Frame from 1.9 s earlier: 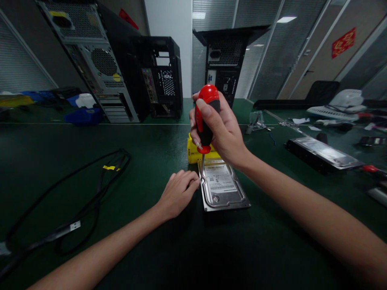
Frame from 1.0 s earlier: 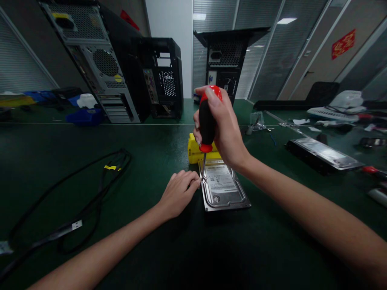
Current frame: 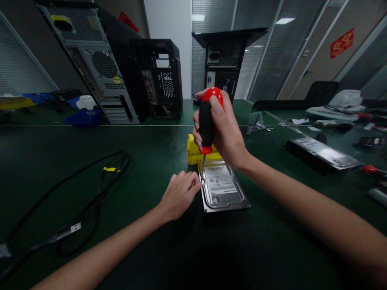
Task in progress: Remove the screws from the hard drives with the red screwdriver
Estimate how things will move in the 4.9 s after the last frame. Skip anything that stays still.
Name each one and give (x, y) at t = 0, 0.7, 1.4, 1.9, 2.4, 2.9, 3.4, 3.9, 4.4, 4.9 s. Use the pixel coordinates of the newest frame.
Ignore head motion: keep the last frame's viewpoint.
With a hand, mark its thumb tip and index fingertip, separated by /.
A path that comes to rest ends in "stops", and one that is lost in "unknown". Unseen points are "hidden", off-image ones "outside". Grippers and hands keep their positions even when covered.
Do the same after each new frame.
red and black screwdriver: (207, 132) (207, 132) (206, 133) (203, 133) (205, 134) (208, 135) (206, 136) (204, 132) (213, 131) (215, 129)
left hand: (201, 181)/(197, 192) (200, 180)/(197, 190) (199, 180)/(197, 190) (199, 180)/(198, 190) (197, 179)/(196, 189) (199, 179)/(197, 188) (200, 180)/(198, 189) (199, 179)/(198, 188) (197, 180)/(196, 190) (202, 179)/(198, 177)
right hand: (213, 102)/(200, 98) (213, 101)/(198, 99) (210, 103)/(199, 101) (205, 104)/(197, 103) (200, 114)/(201, 107) (193, 114)/(199, 101) (187, 118)/(199, 110) (210, 92)/(193, 103) (212, 93)/(204, 99) (207, 101)/(209, 105)

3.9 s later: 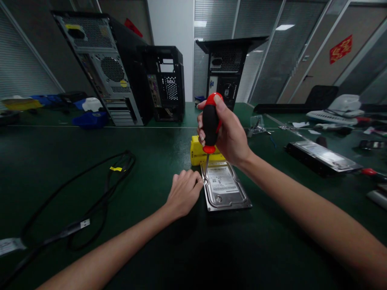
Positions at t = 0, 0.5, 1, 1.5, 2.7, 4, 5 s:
red and black screwdriver: (210, 134) (218, 133) (220, 131) (219, 131) (220, 131) (217, 132) (214, 138)
left hand: (202, 179)/(201, 188) (201, 180)/(200, 190) (206, 179)/(202, 177) (210, 180)/(205, 181) (209, 181)/(206, 181) (208, 181)/(205, 180) (210, 185)/(207, 180)
right hand: (216, 98)/(200, 108) (218, 99)/(210, 104) (214, 106)/(214, 109) (212, 108)/(211, 112) (206, 117)/(207, 103) (209, 108)/(202, 105) (201, 118)/(194, 111)

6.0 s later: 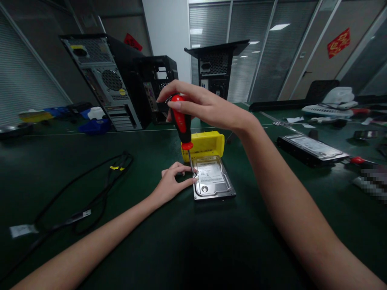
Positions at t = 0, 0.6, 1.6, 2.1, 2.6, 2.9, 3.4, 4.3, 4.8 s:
red and black screwdriver: (184, 131) (186, 130) (191, 127) stops
left hand: (197, 179)/(197, 172) (197, 179)/(197, 172) (196, 181)/(197, 172) (194, 176)/(192, 173) (190, 173)/(192, 174) stops
right hand: (172, 104)/(162, 106) (176, 113)/(165, 104) (183, 106)/(180, 103) (178, 111)/(171, 100) (181, 109)/(180, 103) (181, 107)/(180, 102) (179, 106)/(179, 101) (178, 108)/(177, 102) (178, 110)/(176, 103)

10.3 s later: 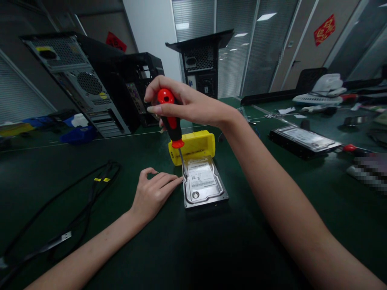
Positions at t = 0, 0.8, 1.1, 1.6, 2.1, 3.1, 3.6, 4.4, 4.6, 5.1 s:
red and black screwdriver: (174, 130) (172, 131) (171, 131) (170, 132) (169, 132) (169, 133) (168, 133) (167, 133) stops
right hand: (152, 113)/(150, 103) (150, 113)/(147, 103) (149, 114)/(149, 106) (148, 115)/(148, 106) (148, 114)/(150, 107) (147, 116)/(147, 108) (147, 116)/(148, 108) (147, 116)/(143, 108) (147, 117)/(143, 109) (142, 122)/(143, 114)

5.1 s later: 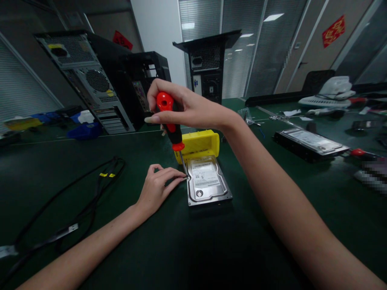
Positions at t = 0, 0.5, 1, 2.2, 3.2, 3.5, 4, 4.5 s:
right hand: (153, 119)/(153, 111) (153, 116)/(148, 111) (146, 121)/(150, 110) (146, 113)/(147, 110) (148, 119)/(147, 110) (145, 121)/(146, 112) stops

